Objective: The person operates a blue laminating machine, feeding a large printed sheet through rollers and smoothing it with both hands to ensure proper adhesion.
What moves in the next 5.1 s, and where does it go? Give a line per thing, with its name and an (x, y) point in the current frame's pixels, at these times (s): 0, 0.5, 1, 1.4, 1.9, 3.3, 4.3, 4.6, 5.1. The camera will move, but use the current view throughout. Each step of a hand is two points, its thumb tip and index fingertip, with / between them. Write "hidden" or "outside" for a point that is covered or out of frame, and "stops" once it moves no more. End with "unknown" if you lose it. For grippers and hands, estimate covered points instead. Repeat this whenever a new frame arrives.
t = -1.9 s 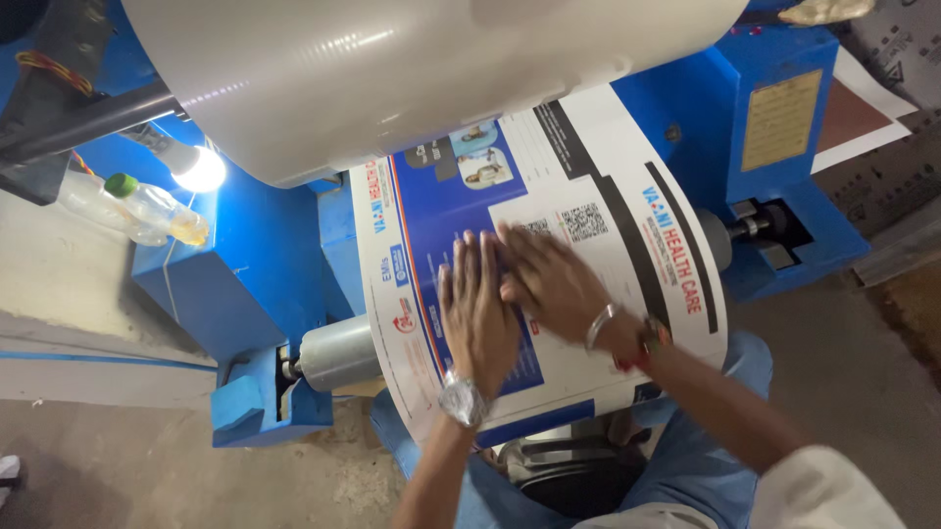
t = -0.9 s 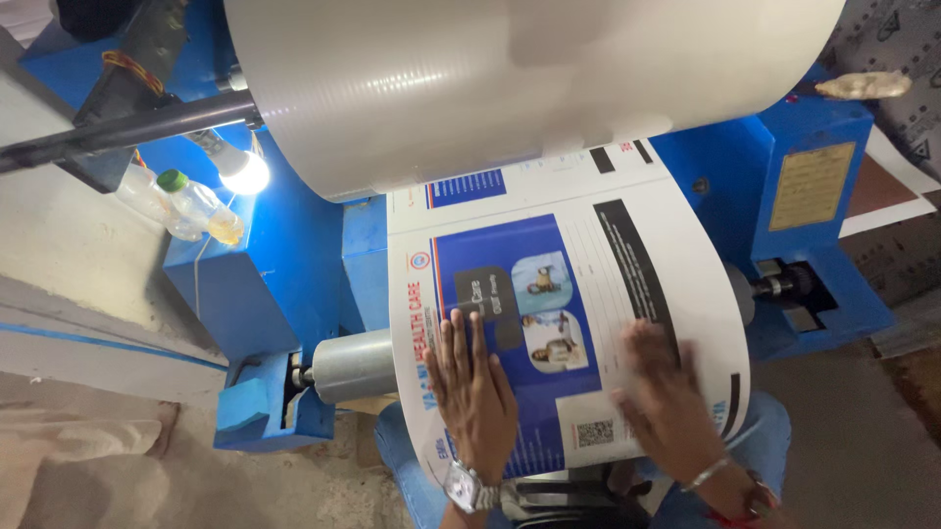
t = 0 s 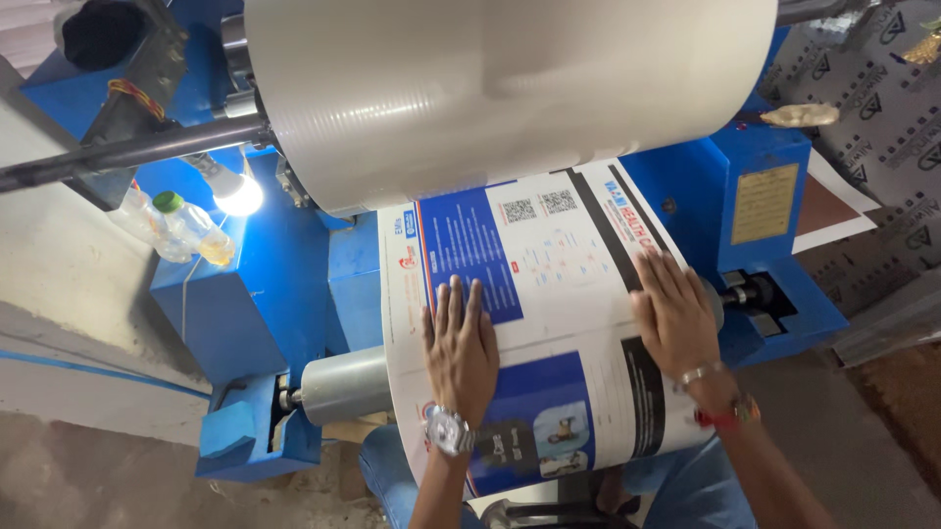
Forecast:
left hand: (481, 314)/(472, 282) (543, 365)/(528, 316) (459, 236)/(451, 213) (448, 285)/(429, 263) (458, 375)/(437, 335) (487, 377)/(458, 336) (460, 360)/(431, 325) (504, 304)/(491, 270) (490, 272)/(472, 247)
right hand: (638, 298)/(641, 258) (552, 360)/(544, 313) (560, 222)/(573, 189) (611, 278)/(615, 242) outside/(728, 452) (542, 398)/(529, 344) (605, 368)/(629, 310) (522, 330)/(507, 288) (607, 238)/(618, 209)

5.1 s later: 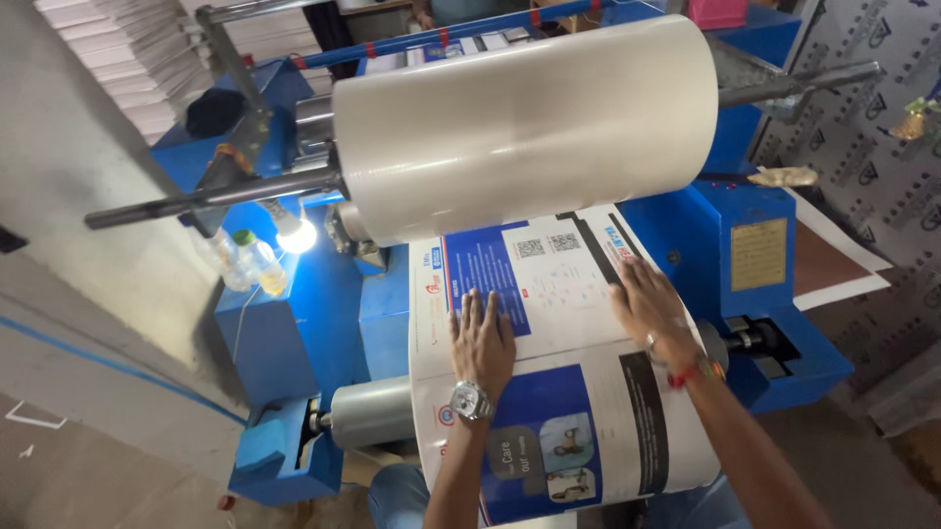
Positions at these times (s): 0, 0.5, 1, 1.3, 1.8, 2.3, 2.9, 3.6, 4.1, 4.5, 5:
left hand: (506, 313)/(491, 290) (524, 405)/(506, 366) (503, 355)/(484, 326) (460, 292)/(448, 274) (463, 361)/(447, 332) (518, 412)/(498, 372) (466, 358)/(454, 331) (536, 416)/(521, 374) (456, 328)/(445, 304) (463, 402)/(446, 364) (505, 331)/(498, 302)
right hand: (618, 286)/(628, 259) (648, 377)/(668, 334) (497, 340)/(487, 303) (572, 268)/(576, 243) (652, 374)/(663, 334) (530, 411)/(517, 369) (644, 319)/(653, 286) (590, 452)/(593, 413) (650, 283)/(649, 258) (660, 413)/(696, 375) (531, 345)/(530, 307)

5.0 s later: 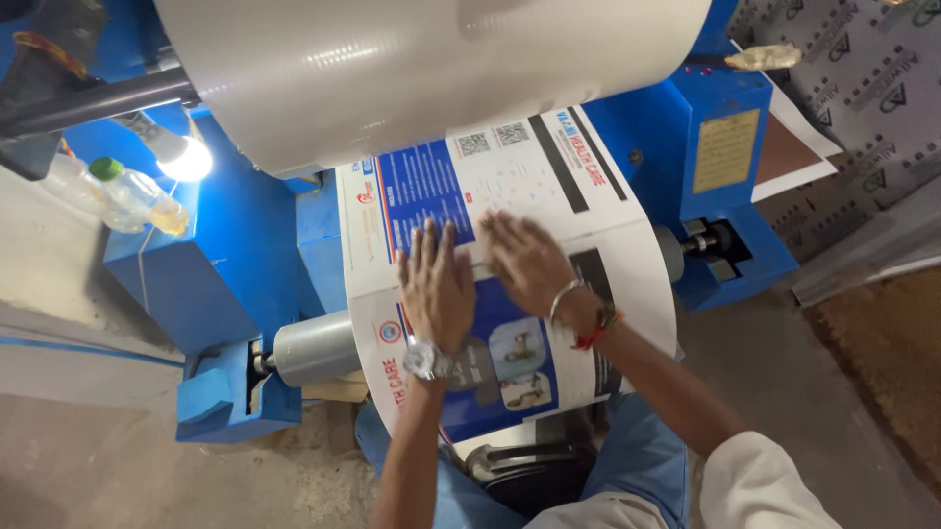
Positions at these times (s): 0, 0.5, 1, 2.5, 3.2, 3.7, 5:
left hand: (460, 251)/(451, 220) (396, 316)/(376, 283) (463, 264)/(453, 233) (425, 363)/(412, 327) (569, 343)/(566, 296) (422, 197)/(416, 171) (471, 360)/(448, 325)
right hand: (488, 262)/(486, 222) (630, 269)/(641, 229) (473, 274)/(465, 232) (435, 282)/(427, 236) (619, 203)/(635, 164) (647, 283)/(661, 245) (591, 181)/(592, 152)

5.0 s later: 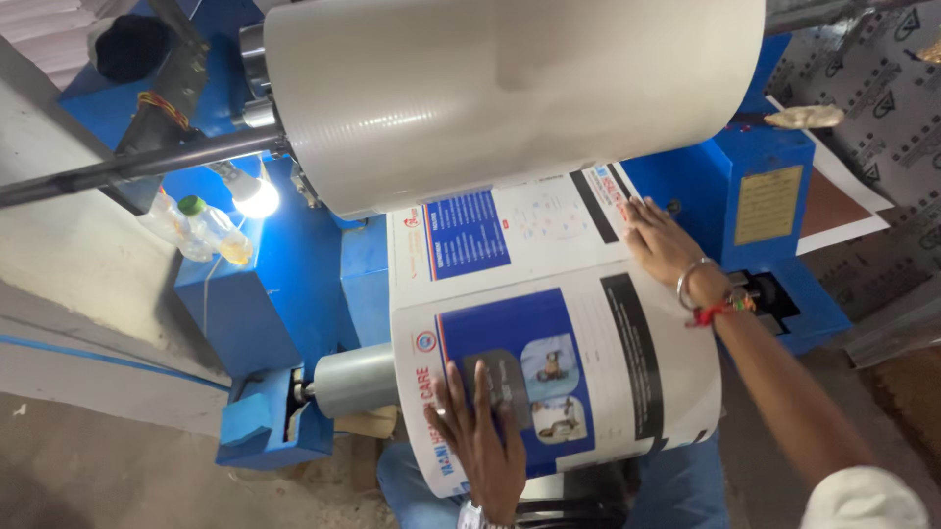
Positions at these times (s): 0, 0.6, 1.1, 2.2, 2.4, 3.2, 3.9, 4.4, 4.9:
left hand: (502, 403)/(481, 365) (576, 217)/(569, 190) (450, 252)/(440, 226) (527, 375)/(518, 335) (616, 355)/(618, 304) (469, 346)/(463, 311) (523, 356)/(503, 316) (574, 237)/(571, 208) (463, 272)/(453, 244)
right hand: (628, 229)/(629, 201) (670, 308)/(668, 282) (689, 391)/(698, 359) (636, 272)/(653, 231) (652, 302)/(668, 259) (535, 415)/(517, 349) (647, 280)/(655, 245) (672, 359)/(689, 320) (608, 355)/(620, 317)

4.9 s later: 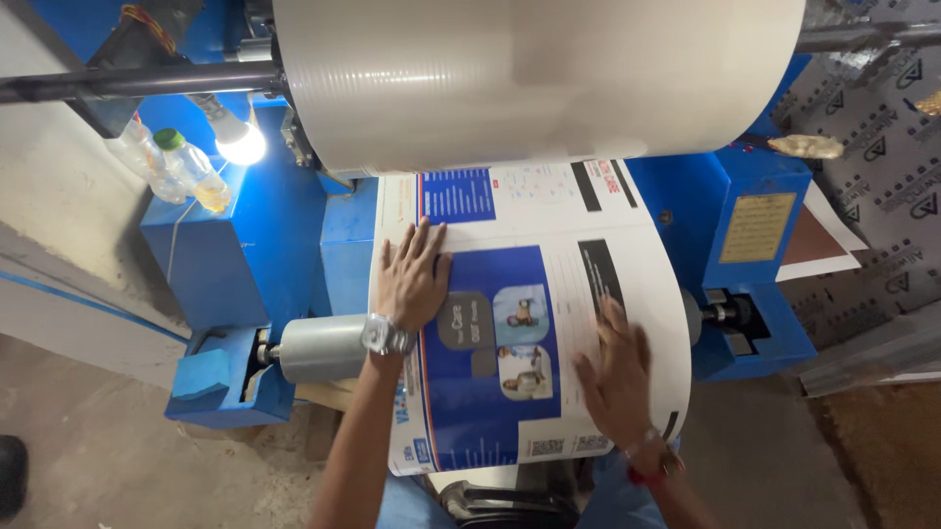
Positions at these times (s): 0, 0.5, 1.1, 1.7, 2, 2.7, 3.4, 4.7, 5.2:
left hand: (447, 254)/(441, 225) (451, 331)/(443, 292) (549, 328)/(552, 290) (415, 219)/(413, 196) (410, 260)/(406, 231) (412, 363)/(395, 322) (545, 246)/(545, 216) (435, 385)/(418, 345) (599, 337)/(613, 295)
right hand: (581, 356)/(597, 320) (551, 235)/(540, 206) (594, 293)/(589, 256) (601, 404)/(615, 362) (482, 390)/(473, 340) (603, 217)/(612, 189) (626, 305)/(638, 267) (605, 233)/(609, 205) (627, 291)/(635, 259)

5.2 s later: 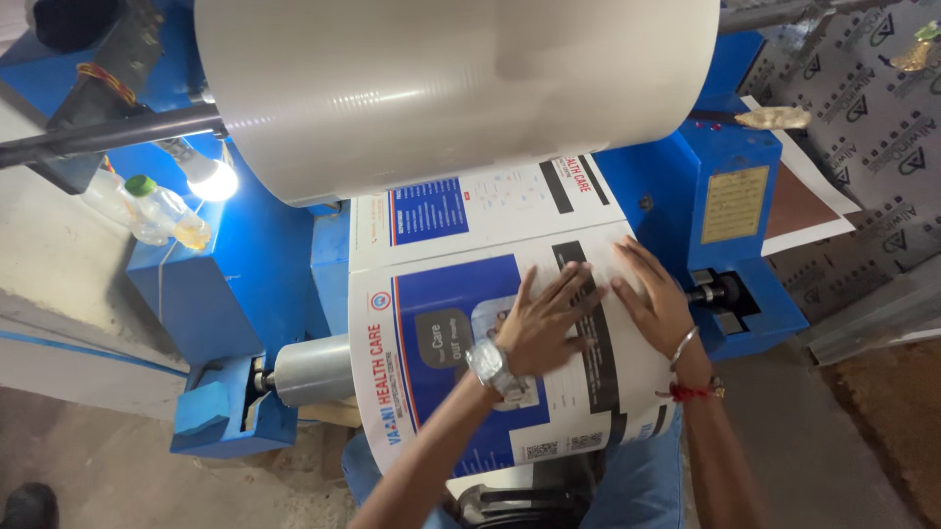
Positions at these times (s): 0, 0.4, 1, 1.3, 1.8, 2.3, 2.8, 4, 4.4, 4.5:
left hand: (592, 328)/(602, 285) (430, 231)/(428, 206) (435, 313)/(420, 279) (451, 360)/(432, 322) (507, 325)/(483, 285) (487, 200)/(486, 175) (471, 256)/(458, 229) (619, 292)/(620, 247) (495, 221)/(502, 199) (456, 212)/(452, 187)
right hand: (615, 280)/(619, 247) (635, 339)/(641, 301) (452, 285)/(435, 256) (506, 193)/(493, 171) (584, 222)/(581, 196) (606, 298)/(601, 266) (516, 375)/(521, 323) (613, 254)/(623, 215) (637, 323)/(658, 278) (641, 333)/(660, 288)

